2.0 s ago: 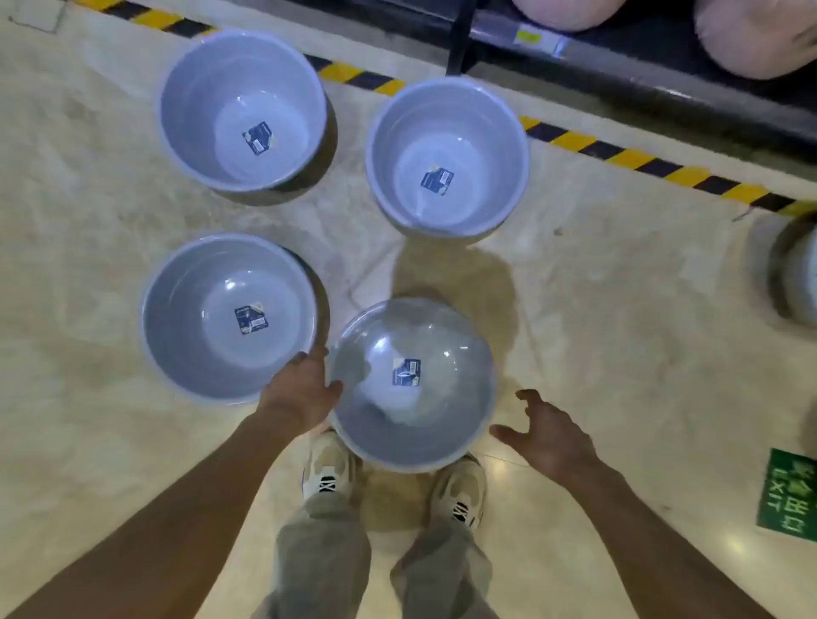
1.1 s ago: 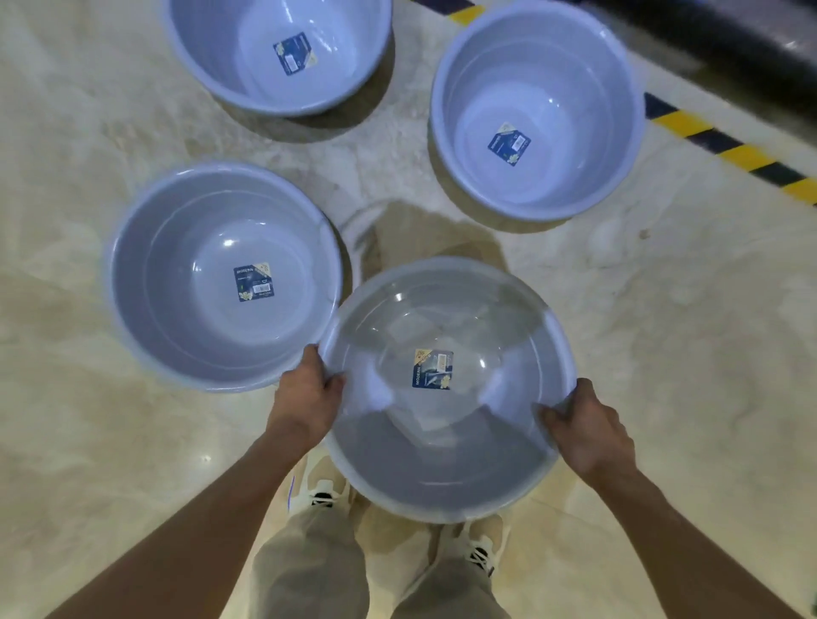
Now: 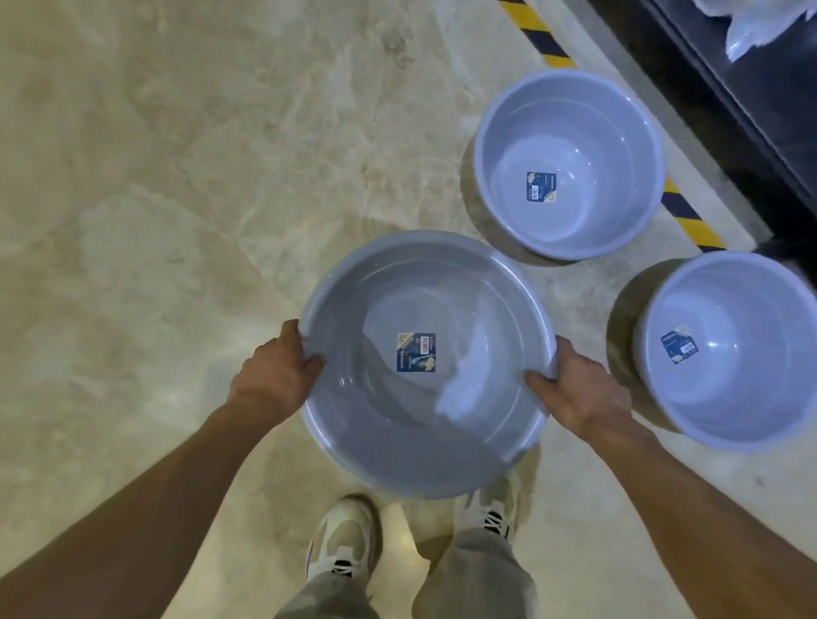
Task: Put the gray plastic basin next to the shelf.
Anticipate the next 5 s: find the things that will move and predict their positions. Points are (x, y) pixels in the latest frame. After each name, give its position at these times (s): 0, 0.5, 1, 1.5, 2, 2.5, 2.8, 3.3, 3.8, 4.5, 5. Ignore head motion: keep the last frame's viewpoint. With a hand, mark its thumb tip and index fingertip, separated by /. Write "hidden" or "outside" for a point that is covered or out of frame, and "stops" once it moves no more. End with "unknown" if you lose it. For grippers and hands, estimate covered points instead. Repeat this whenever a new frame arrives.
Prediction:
gray plastic basin: (426, 364) (421, 357) (441, 321) (607, 172) (634, 117) (579, 155) (565, 162) (716, 138) outside (757, 360) (730, 350)
left hand: (319, 352)/(296, 339) (344, 357)/(317, 363) (341, 312)/(307, 318) (479, 144)/(438, 133) (530, 81)/(500, 63) (499, 124)/(484, 110) (486, 144)/(475, 131) (602, 103)/(595, 86) (774, 206)/(768, 189) (715, 279)/(707, 260) (702, 274)/(688, 255)
right hand: (529, 367)/(548, 346) (510, 365)/(530, 363) (546, 325)/(571, 329) (740, 216)/(768, 230) (738, 168)/(769, 180) (654, 204)/(674, 214) (633, 216)/(641, 225) (811, 205)/(814, 225) outside (786, 450)/(785, 464) (750, 438)/(744, 451)

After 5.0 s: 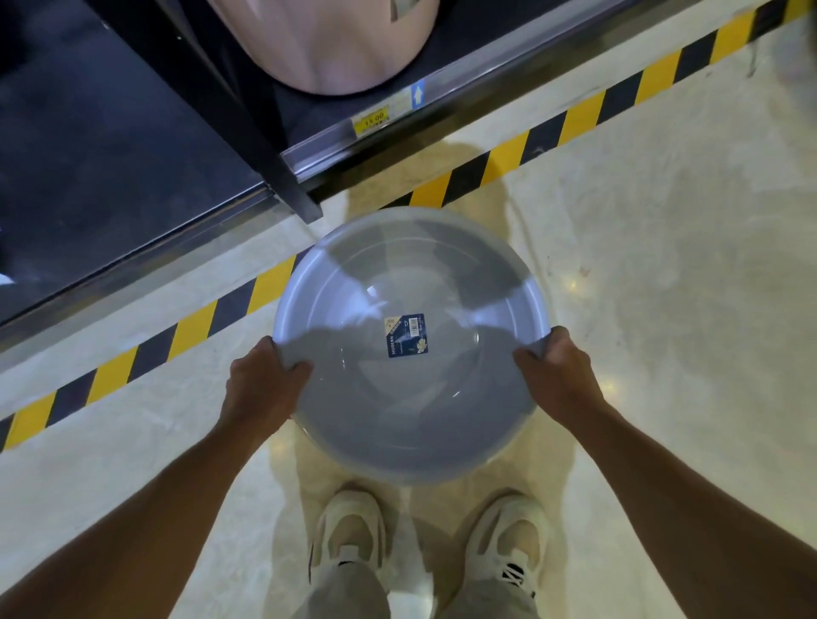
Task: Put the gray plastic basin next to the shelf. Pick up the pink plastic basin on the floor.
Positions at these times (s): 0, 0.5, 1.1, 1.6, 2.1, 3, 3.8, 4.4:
gray plastic basin: (411, 345) (549, 323) outside outside outside outside outside outside
left hand: (307, 362)/(283, 359) (385, 262)/(336, 269) unknown
right hand: (523, 349)/(540, 352) (793, 342)/outside unknown

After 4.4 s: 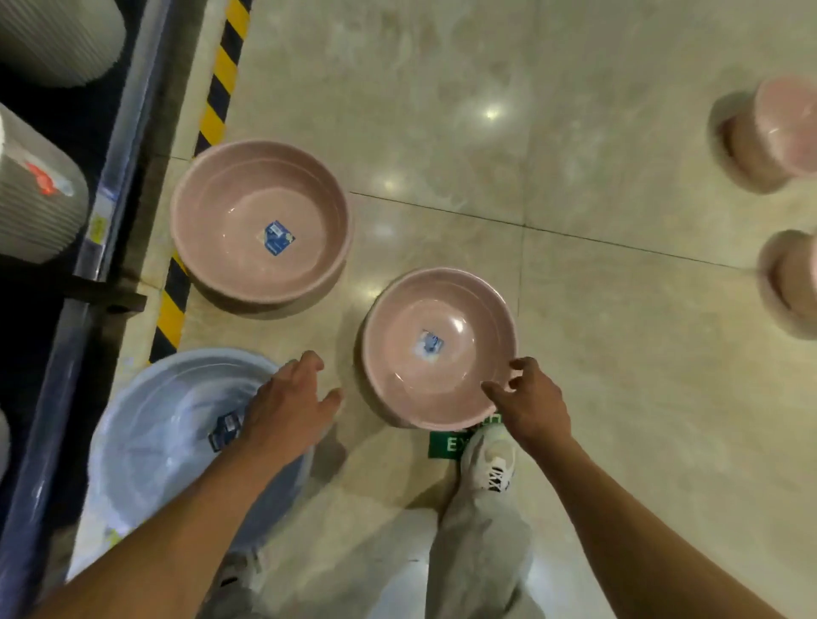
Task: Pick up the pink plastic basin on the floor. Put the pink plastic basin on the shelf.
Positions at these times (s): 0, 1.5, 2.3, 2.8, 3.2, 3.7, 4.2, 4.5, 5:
pink plastic basin: (439, 347) (424, 314) (269, 209) (263, 217) (274, 208) outside hidden hidden hidden
left hand: (344, 386)/(322, 369) (337, 318)/(324, 313) (181, 250)/(171, 261) (193, 257)/(177, 270) (202, 241)/(183, 244) outside unknown
right hand: (484, 380)/(512, 361) (496, 279)/(495, 268) (332, 146)/(336, 147) (315, 164)/(326, 166) (336, 168)/(340, 164) outside unknown

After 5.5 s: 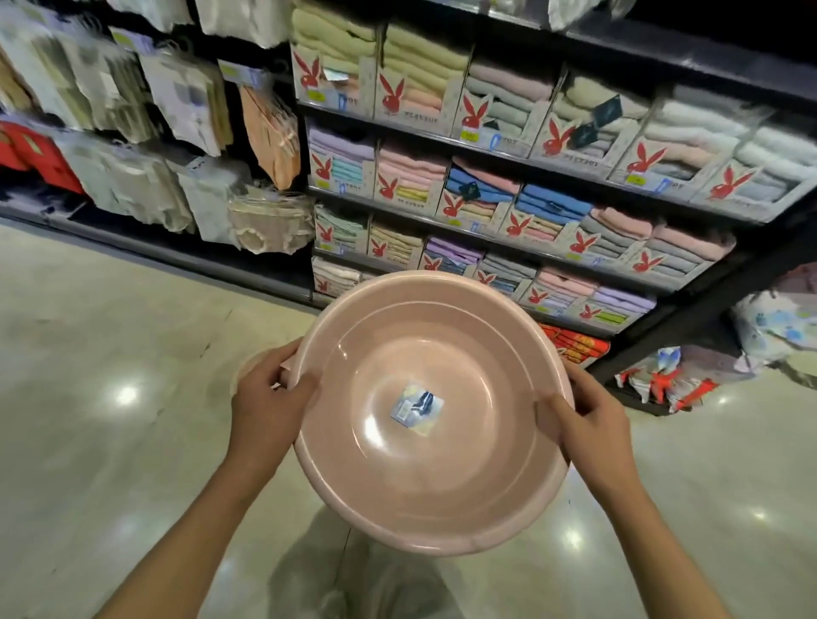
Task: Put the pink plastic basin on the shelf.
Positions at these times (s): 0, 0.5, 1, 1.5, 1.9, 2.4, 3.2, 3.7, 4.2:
pink plastic basin: (431, 411) (396, 307) (385, 353) (391, 378) (395, 380) (366, 355) (279, 375) (282, 383) (243, 352)
left hand: (318, 371)/(316, 336) (334, 292)/(331, 269) (344, 347)/(340, 333) (354, 375)/(351, 362) (356, 377)/(354, 365) (327, 363)/(324, 351) (237, 398)/(230, 390) (241, 407)/(233, 405) (194, 377)/(190, 376)
right hand: (545, 400)/(549, 353) (461, 309)/(466, 284) (417, 359)/(431, 351) (425, 385)/(433, 379) (431, 388)/(434, 382) (403, 351)/(406, 341) (317, 356)/(320, 349) (315, 371)/(320, 364) (278, 326)/(275, 319)

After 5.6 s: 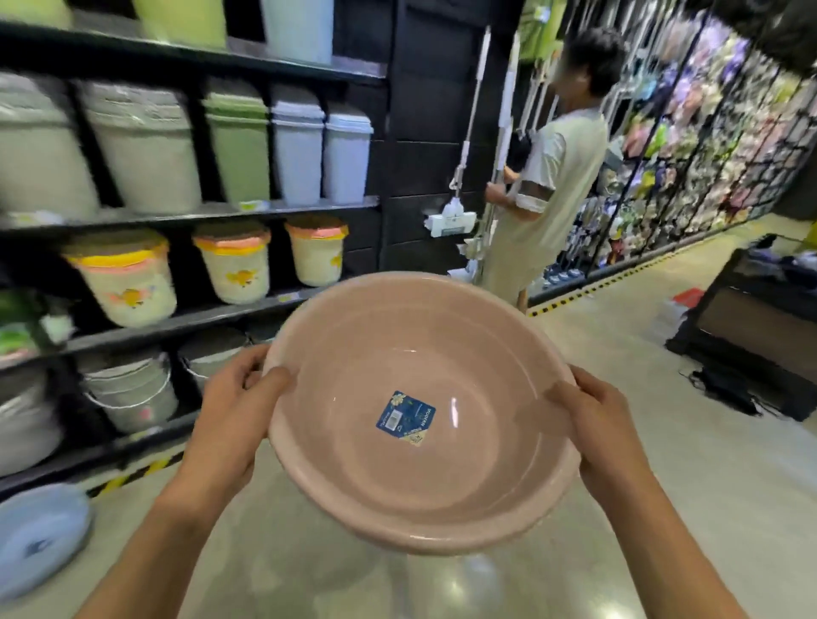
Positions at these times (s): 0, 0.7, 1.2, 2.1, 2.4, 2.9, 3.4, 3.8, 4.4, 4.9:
pink plastic basin: (424, 411) outside outside outside outside (4, 535) (11, 539) (14, 542) outside outside
left hand: (291, 382)/(299, 354) outside outside outside outside outside outside outside outside outside
right hand: (550, 401)/(532, 367) (95, 299)/(76, 286) outside outside (26, 474)/(19, 465) (63, 497)/(59, 487) (68, 501)/(70, 494) (67, 512)/(69, 505) outside outside

